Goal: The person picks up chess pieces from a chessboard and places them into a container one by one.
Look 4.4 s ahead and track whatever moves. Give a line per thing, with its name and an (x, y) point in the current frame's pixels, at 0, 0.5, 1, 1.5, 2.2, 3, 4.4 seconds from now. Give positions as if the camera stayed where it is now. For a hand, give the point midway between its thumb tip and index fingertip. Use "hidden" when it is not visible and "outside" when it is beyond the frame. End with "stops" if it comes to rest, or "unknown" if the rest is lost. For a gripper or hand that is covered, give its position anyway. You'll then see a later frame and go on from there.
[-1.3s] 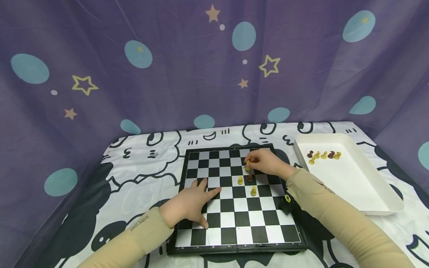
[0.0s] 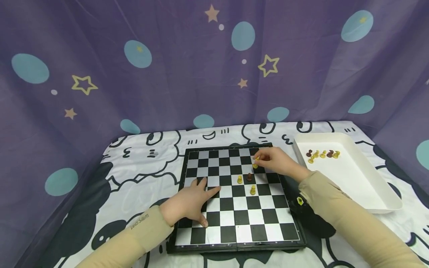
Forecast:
tall yellow chess piece: (256, 163) (260, 170) (273, 169) (292, 152) (312, 147) (317, 155) (318, 160)
right hand: (250, 161) (254, 169) (267, 167) (286, 150) (307, 144) (313, 150) (313, 158)

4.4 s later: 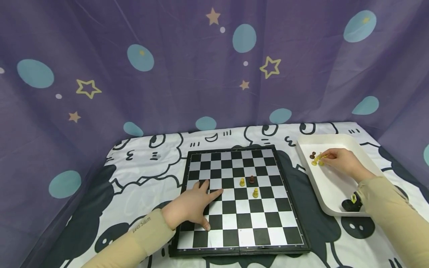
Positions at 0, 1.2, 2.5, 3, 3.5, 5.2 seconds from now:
right hand: (316, 160) (318, 155) (297, 154) (282, 166) (274, 171) (246, 176)

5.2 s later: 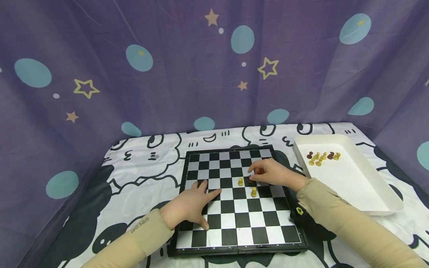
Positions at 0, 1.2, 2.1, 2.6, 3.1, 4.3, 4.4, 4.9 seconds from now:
dark brown chess piece: (250, 179) (250, 179) (250, 179) (250, 179) (250, 178) (258, 180) (260, 180) (266, 178)
right hand: (244, 176) (243, 180) (243, 180) (244, 181) (244, 179) (254, 179) (255, 178) (261, 177)

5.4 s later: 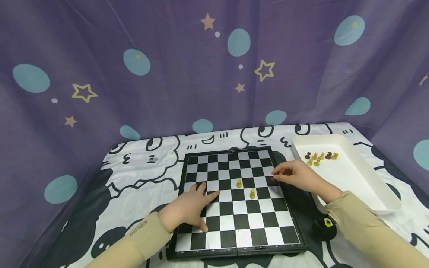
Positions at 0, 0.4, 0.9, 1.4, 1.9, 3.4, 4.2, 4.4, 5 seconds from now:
dark brown chess piece: (273, 178) (276, 173) (281, 165) (292, 154) (306, 145) (327, 156) (323, 160) stops
right hand: (268, 176) (272, 173) (278, 165) (289, 153) (302, 143) (320, 152) (320, 158) stops

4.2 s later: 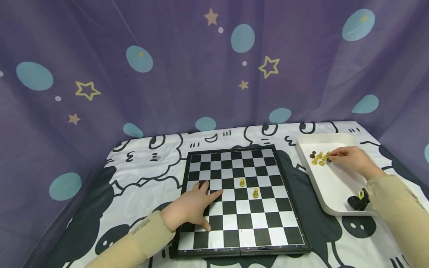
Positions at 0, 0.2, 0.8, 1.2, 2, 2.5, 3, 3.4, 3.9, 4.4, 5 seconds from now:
right hand: (325, 158) (325, 159) (324, 160) (325, 158) (329, 152) (321, 151) (310, 153) (300, 156) (287, 158) (275, 167) (266, 175)

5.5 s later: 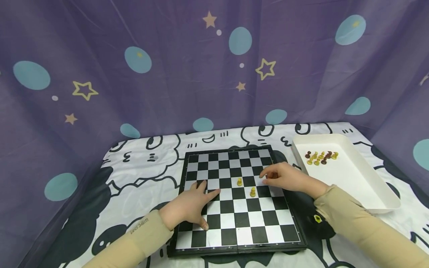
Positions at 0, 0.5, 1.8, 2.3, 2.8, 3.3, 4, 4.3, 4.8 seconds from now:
yellow chess piece: (253, 193) (253, 193) (253, 191) (252, 192) (252, 191) (252, 191) (254, 185) (255, 183) (263, 183)
right hand: (256, 180) (250, 184) (248, 193) (248, 195) unknown

